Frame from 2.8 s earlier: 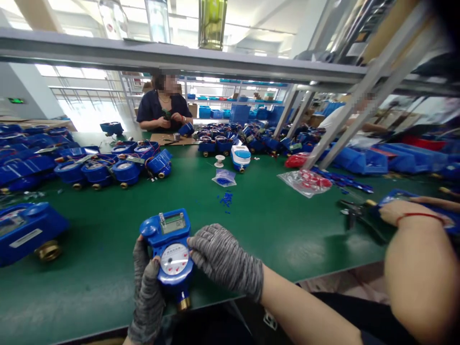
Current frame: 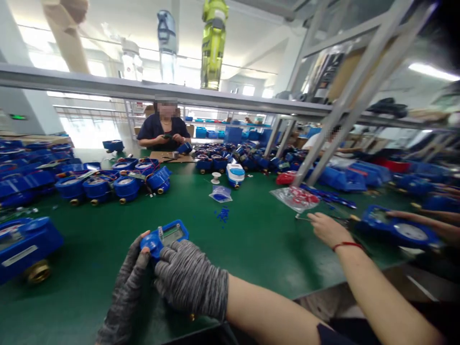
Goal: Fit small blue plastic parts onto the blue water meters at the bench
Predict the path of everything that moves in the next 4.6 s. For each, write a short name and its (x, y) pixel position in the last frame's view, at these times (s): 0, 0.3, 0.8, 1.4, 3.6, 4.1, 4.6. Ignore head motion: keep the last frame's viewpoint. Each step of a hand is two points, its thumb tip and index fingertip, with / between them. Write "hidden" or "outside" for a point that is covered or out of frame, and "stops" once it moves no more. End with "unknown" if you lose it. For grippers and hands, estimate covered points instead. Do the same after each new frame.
blue water meter: (165, 243) (169, 245) (175, 252) (174, 247) (162, 254) (174, 253) (187, 252)
left hand: (148, 249)/(145, 234) (153, 248)/(148, 236) (199, 285)/(189, 258) (181, 272)/(176, 263) unknown
right hand: (151, 281)/(155, 269) (154, 283)/(163, 274) (225, 221)/(223, 217) (226, 226)/(225, 227) (188, 248)/(187, 239) (228, 220)/(229, 219) (230, 227)/(229, 228)

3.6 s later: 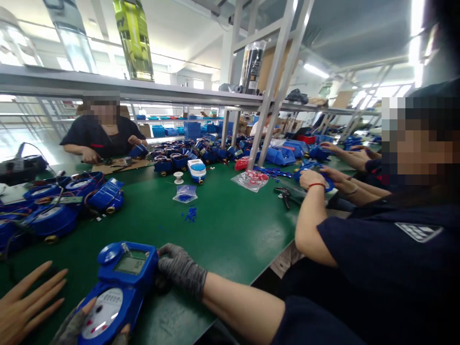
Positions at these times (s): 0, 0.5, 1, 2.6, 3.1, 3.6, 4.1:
blue water meter: (119, 289) (131, 284) (146, 278) hidden hidden (144, 272) (142, 274)
right hand: (153, 267)/(151, 257) (195, 219)/(196, 218) (199, 225)/(197, 226) (198, 225)/(199, 223) (198, 227)/(198, 225) (184, 235)/(182, 235) (176, 263)/(176, 266)

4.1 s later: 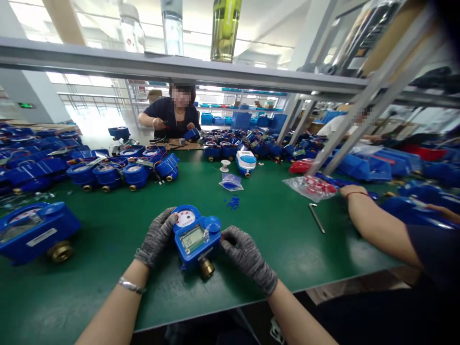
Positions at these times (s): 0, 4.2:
right hand: (222, 240)/(220, 242) (218, 233)/(203, 226)

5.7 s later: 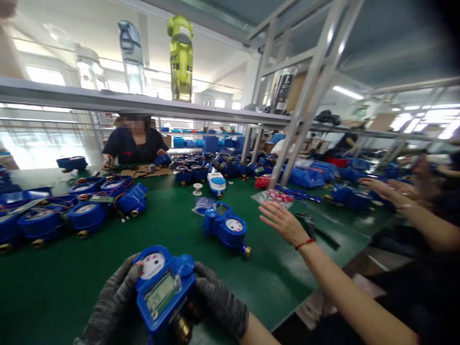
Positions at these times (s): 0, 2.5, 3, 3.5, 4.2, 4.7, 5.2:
blue water meter: (162, 287) outside (21, 273) stops
blue water meter: (226, 227) (226, 227) (222, 224) (229, 260) (165, 292) (159, 295) (162, 293)
right hand: (221, 256)/(229, 246) outside/(2, 266) (218, 226)/(225, 201) (232, 280)/(238, 238) (218, 214)/(216, 212) (216, 214)/(217, 214) (218, 214)/(218, 216)

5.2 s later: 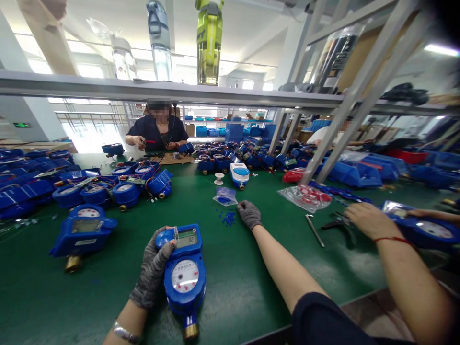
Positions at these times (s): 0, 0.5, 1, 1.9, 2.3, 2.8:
right hand: (238, 205)/(238, 207) (238, 234)/(236, 232) (241, 224)/(239, 226) (236, 231)/(235, 232) (237, 226)/(236, 227) (236, 231)/(236, 231)

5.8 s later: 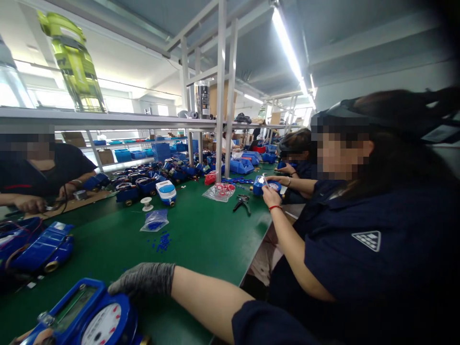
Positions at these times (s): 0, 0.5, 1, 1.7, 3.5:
blue water meter: (90, 316) (88, 322) (87, 329) (89, 328) (94, 321)
right hand: (108, 293)/(108, 296) (171, 242)/(171, 239) (172, 238)/(171, 238) (178, 233)/(175, 233) (174, 233)/(174, 234)

